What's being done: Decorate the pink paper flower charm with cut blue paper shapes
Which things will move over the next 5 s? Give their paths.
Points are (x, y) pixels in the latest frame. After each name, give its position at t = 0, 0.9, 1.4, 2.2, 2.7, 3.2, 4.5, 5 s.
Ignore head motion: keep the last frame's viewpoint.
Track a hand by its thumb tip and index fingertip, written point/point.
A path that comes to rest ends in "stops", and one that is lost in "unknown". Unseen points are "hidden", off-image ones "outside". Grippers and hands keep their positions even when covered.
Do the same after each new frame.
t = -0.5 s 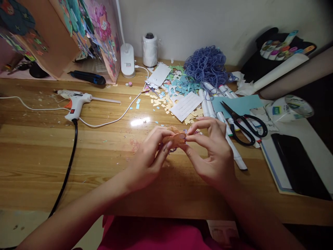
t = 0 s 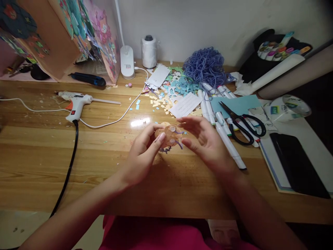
pink paper flower charm: (171, 135) hidden hidden hidden (141, 121) (135, 133) (132, 127) (133, 128)
left hand: (166, 136)/(170, 131) (163, 150)/(163, 119) unknown

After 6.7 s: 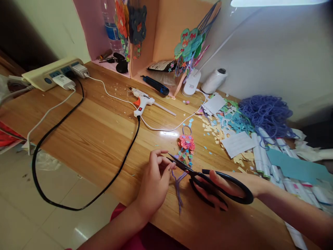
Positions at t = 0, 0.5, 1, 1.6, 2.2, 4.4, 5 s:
black scissors: (204, 179) (203, 182) (204, 180) (206, 181) (207, 181) outside (240, 213)
purple yarn offcut: (176, 182) (176, 182) (176, 183) (176, 183) (176, 183) (241, 172) (241, 172)
left hand: (171, 163)/(168, 153) (169, 163)/(167, 154) (171, 163)/(168, 155) (169, 163)/(166, 155) (170, 163)/(166, 155) (186, 178)/(184, 182) (183, 181)/(181, 182)
right hand: (208, 169)/(210, 198) (215, 177)/(209, 203) (221, 171)/(210, 205) (223, 178)/(212, 197) (228, 175)/(214, 199) outside/(282, 209) (237, 201)/(227, 234)

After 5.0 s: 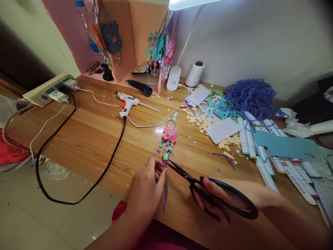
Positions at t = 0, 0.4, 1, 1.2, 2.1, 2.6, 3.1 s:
black scissors: (204, 187) (191, 180) (186, 179) (183, 177) (177, 177) (177, 178) (179, 180)
purple yarn offcut: (165, 189) (167, 188) (165, 187) (164, 186) (161, 185) stops
left hand: (164, 169)/(163, 170) (159, 169)/(158, 165) (155, 166)/(155, 165) (155, 166)/(157, 168) (151, 165)/(155, 169) stops
right hand: (202, 178)/(203, 211) (186, 172)/(194, 202) (186, 170)/(194, 196) (188, 163)/(187, 199) (184, 165)/(184, 200) (187, 165)/(188, 200) (188, 169)/(189, 202)

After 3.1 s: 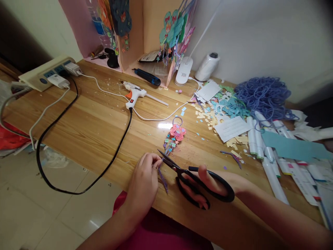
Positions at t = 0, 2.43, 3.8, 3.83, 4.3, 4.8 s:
black scissors: (190, 176) outside (304, 148) (305, 148) (243, 162) (205, 167)
purple yarn offcut: (163, 179) hidden (253, 165) stops
left hand: (157, 161)/(161, 165) (178, 142)/(177, 141) (181, 156)/(176, 155) (181, 154)/(176, 155) (168, 146)/(168, 147) (165, 147)/(168, 147)
right hand: (205, 166)/(199, 198) outside/(317, 194) (284, 152)/(297, 162) (286, 152)/(299, 162) (228, 160)/(234, 162) (203, 173)/(209, 173)

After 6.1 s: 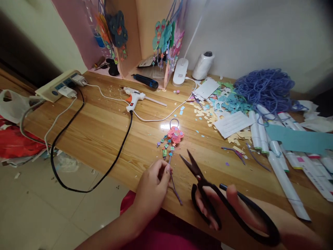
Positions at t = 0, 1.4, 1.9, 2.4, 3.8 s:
black scissors: hidden (188, 174) (181, 170) (185, 173) (180, 172)
purple yarn offcut: (175, 189) (170, 189) stops
left hand: (171, 167)/(172, 175) (164, 167)/(163, 175) (164, 166)/(162, 176) stops

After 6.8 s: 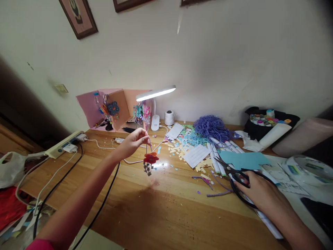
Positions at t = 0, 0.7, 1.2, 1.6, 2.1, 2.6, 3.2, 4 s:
pink paper flower charm: (151, 158) (155, 149) (166, 143) (194, 129) (188, 124) (181, 123) (178, 126) (192, 149)
left hand: (150, 137)/(147, 139) (159, 124)/(156, 126) (168, 112)/(165, 115) (202, 73)/(202, 80) (201, 85)/(198, 89) (185, 85)/(183, 87) (185, 90)/(184, 94) (196, 123)/(194, 126)

